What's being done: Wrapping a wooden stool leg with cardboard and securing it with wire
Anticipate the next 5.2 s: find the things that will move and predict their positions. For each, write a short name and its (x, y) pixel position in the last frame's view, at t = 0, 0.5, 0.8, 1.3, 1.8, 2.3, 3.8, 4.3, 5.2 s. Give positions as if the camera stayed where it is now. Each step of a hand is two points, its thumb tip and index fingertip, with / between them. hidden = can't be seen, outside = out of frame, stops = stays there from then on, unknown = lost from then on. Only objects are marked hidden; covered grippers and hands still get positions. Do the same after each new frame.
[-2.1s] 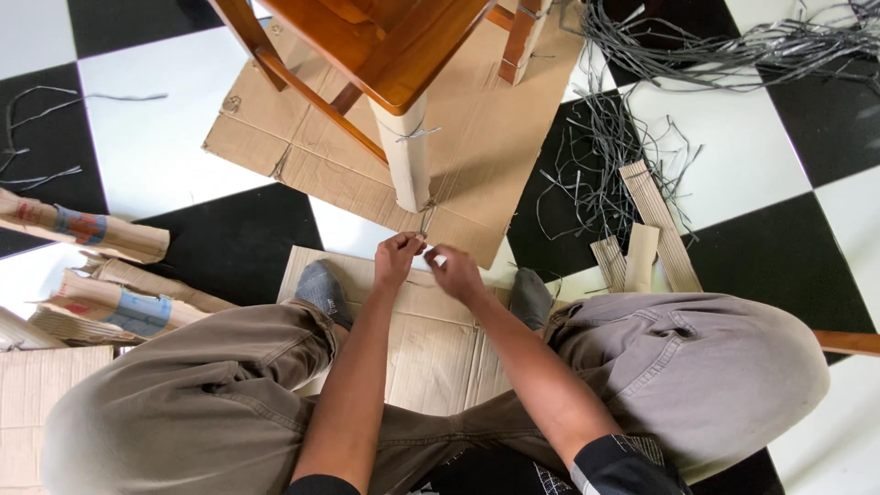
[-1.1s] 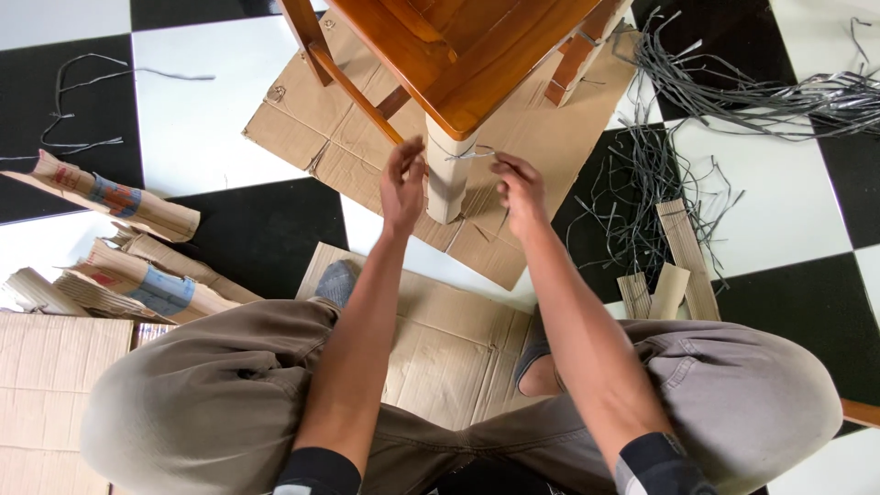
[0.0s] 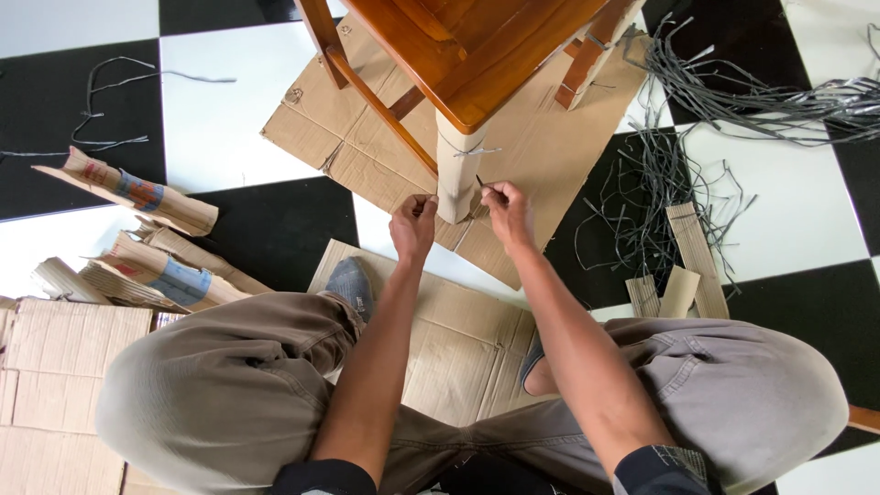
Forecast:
short gray wire tie: (470, 193) (454, 195) (456, 196) (456, 202) (452, 203) (450, 203) (451, 202) (450, 200) (456, 191)
left hand: (435, 201)/(435, 204) (453, 194)/(454, 197) (457, 196)/(458, 201) (464, 213)/(461, 216) (462, 225)/(460, 224) (449, 216)/(444, 209) (439, 199)/(451, 203) (430, 193)/(449, 200) (442, 201)/(440, 199)
right hand: (483, 191)/(481, 192) (462, 216)/(458, 214) (457, 221)/(454, 222) (445, 234)/(443, 235) (447, 207)/(454, 207) (454, 211)/(452, 211) (455, 210)/(456, 209) (457, 210)/(453, 203) (478, 195)/(475, 192)

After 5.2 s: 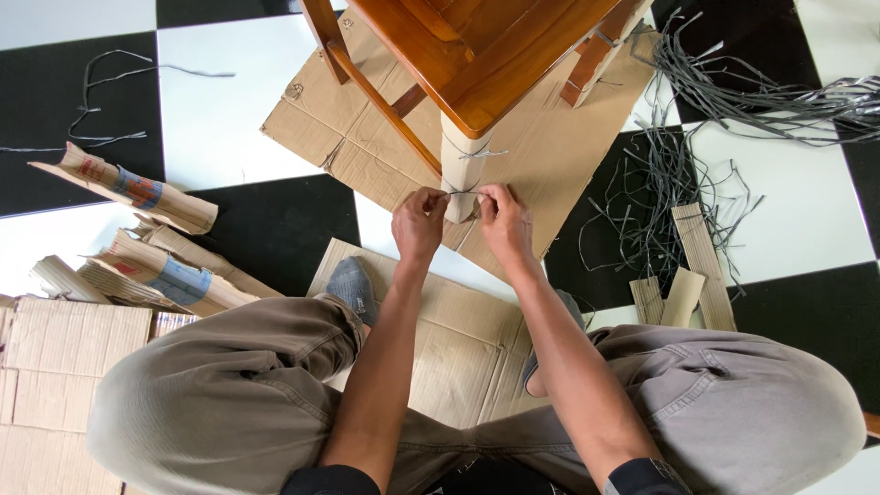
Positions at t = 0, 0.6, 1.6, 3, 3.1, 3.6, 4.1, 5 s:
left hand: (446, 202)/(444, 200) (446, 190)/(444, 189) (459, 217)/(458, 217) (461, 227)/(463, 220) (460, 227)/(460, 220) (454, 209)/(452, 211) (456, 199)/(458, 206) (459, 199)/(460, 205)
right hand: (483, 198)/(479, 194) (483, 215)/(475, 202) (484, 211)/(474, 202) (461, 207)/(465, 206) (462, 208)/(463, 206) stops

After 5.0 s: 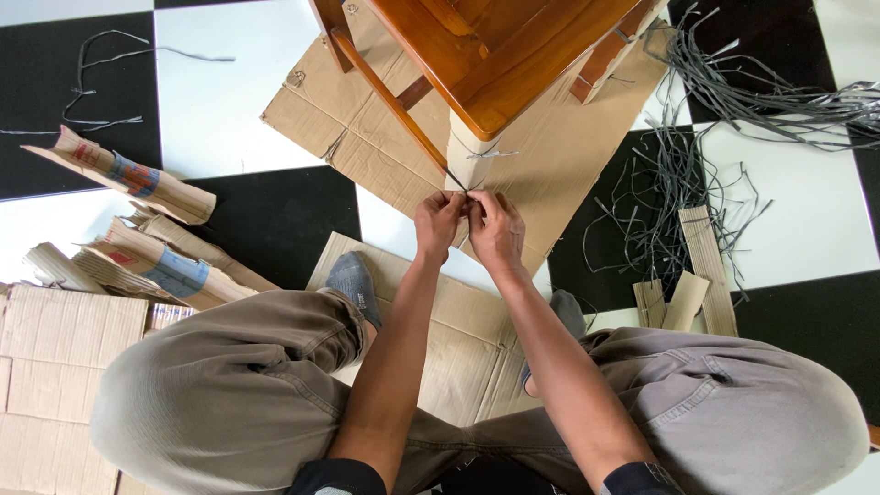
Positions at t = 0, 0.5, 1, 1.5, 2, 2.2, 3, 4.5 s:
short gray wire tie: hidden hidden hidden hidden (588, 227) (587, 233) (469, 264) (468, 208)
left hand: (464, 194)/(466, 200) (462, 199)/(461, 192) (453, 191)/(454, 187) (442, 179)/(443, 177) (471, 254)/(465, 257) (478, 266)/(473, 267) (460, 249)/(461, 250) (443, 173)/(451, 169)
right hand: (475, 204)/(466, 197) (473, 205)/(466, 197) (474, 202)/(472, 197) (477, 203)/(478, 200) (555, 258)/(564, 253) (567, 271)/(578, 263) (477, 280)/(472, 280) (522, 169)/(518, 177)

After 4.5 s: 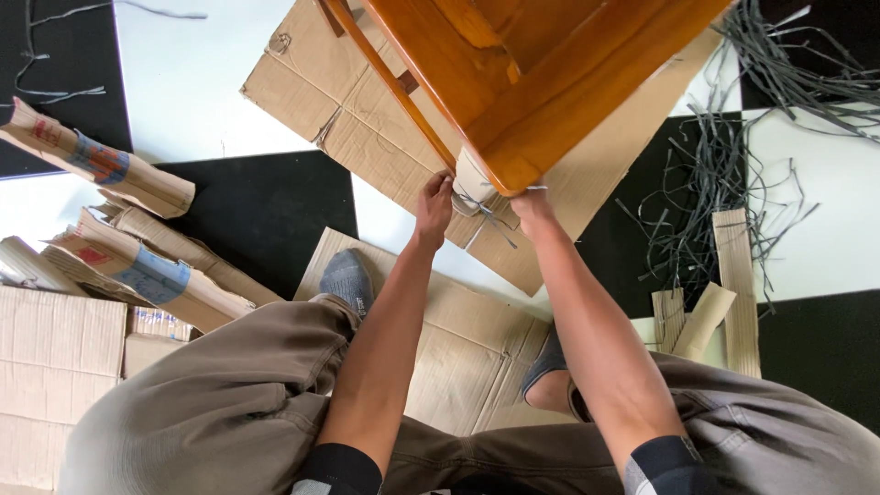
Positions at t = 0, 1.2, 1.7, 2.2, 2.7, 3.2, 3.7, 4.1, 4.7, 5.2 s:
short gray wire tie: (474, 213) (472, 227) (468, 251) (470, 250) (463, 242) (462, 247) (462, 248) (467, 247) stops
left hand: (449, 179)/(458, 173) (452, 233)/(449, 230) (467, 252)/(466, 255) (468, 257)/(466, 260) (473, 264)/(472, 260) (458, 249)/(458, 249) (459, 247)/(459, 250) (464, 248)/(463, 248) (461, 246)/(459, 251) (456, 234)/(470, 241)
right hand: (535, 169)/(529, 176) (492, 237)/(491, 242) (466, 274)/(466, 280) (484, 262)/(484, 256) (461, 241)/(462, 234) (467, 263)/(464, 261) (471, 270)/(474, 265) (469, 263)/(468, 253) (470, 255)/(469, 253) (476, 249)/(477, 252)

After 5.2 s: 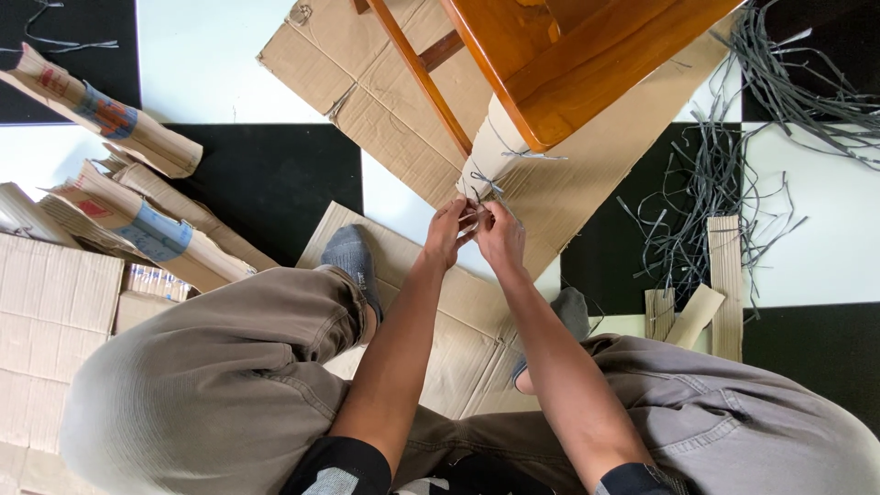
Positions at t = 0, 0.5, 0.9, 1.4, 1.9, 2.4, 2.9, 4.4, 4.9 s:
left hand: (463, 194)/(475, 203) (466, 220)/(472, 207) (458, 208)/(459, 203) (456, 197)/(456, 198) (481, 211)/(478, 210) (479, 218)/(479, 216) (475, 227)/(478, 220) (475, 201)/(479, 207) (475, 203)/(479, 209)
right hand: (480, 211)/(480, 215) (478, 213)/(476, 212) (483, 208)/(486, 206) (494, 201)/(494, 203) (487, 213)/(486, 215) (490, 221)/(489, 215) (480, 206)/(482, 204) (488, 210)/(492, 205) (485, 211)/(479, 205)

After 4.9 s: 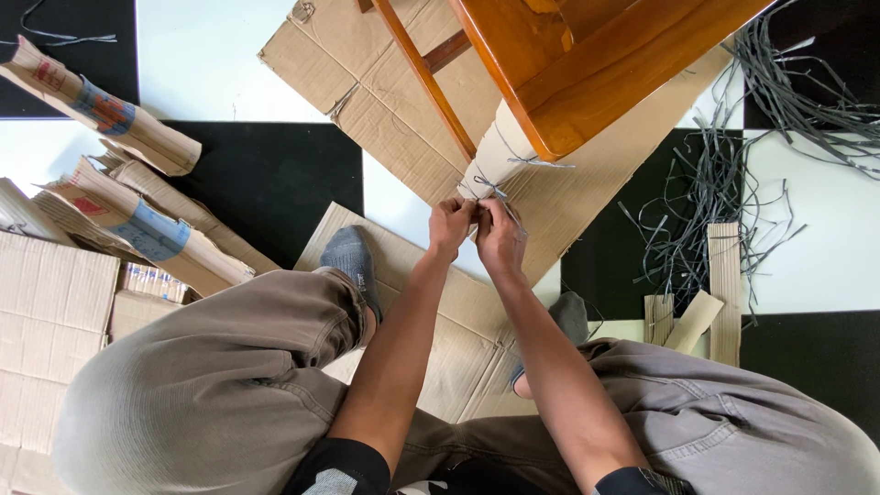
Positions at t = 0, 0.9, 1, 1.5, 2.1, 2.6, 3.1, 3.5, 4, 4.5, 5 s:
varnished wooden stool: (558, 55) (558, 55) (558, 55) (558, 55) (558, 55) (558, 55) outside outside outside outside outside
short gray wire tie: (490, 184) (490, 184) (490, 184) (490, 184) (490, 184) (490, 184) (490, 184) (569, 149) (593, 156) (603, 154) (605, 160)
short gray wire tie: (476, 202) (473, 200) (473, 200) (476, 197) (488, 186) (488, 186) (488, 186) (536, 175) (552, 180) (562, 178) (564, 181)
large flat cardboard sheet: (490, 110) (490, 110) (490, 110) (490, 110) (490, 110) (490, 110) (490, 110) (532, 92) (541, 97) (522, 91) (504, 93)
left hand: (472, 204)/(476, 210) (474, 202)/(473, 204) (474, 200)/(473, 204) (458, 182)/(462, 190) (412, 107)/(420, 120) outside outside outside outside outside outside
right hand: (483, 212)/(477, 206) (479, 214)/(477, 208) (479, 214)/(477, 208) (491, 214)/(490, 214) (566, 140)/(566, 139) (688, 42)/(713, 26) (633, 32)/(710, 14) (718, 6)/outside (742, 31)/outside (754, 32)/outside (753, 32)/outside

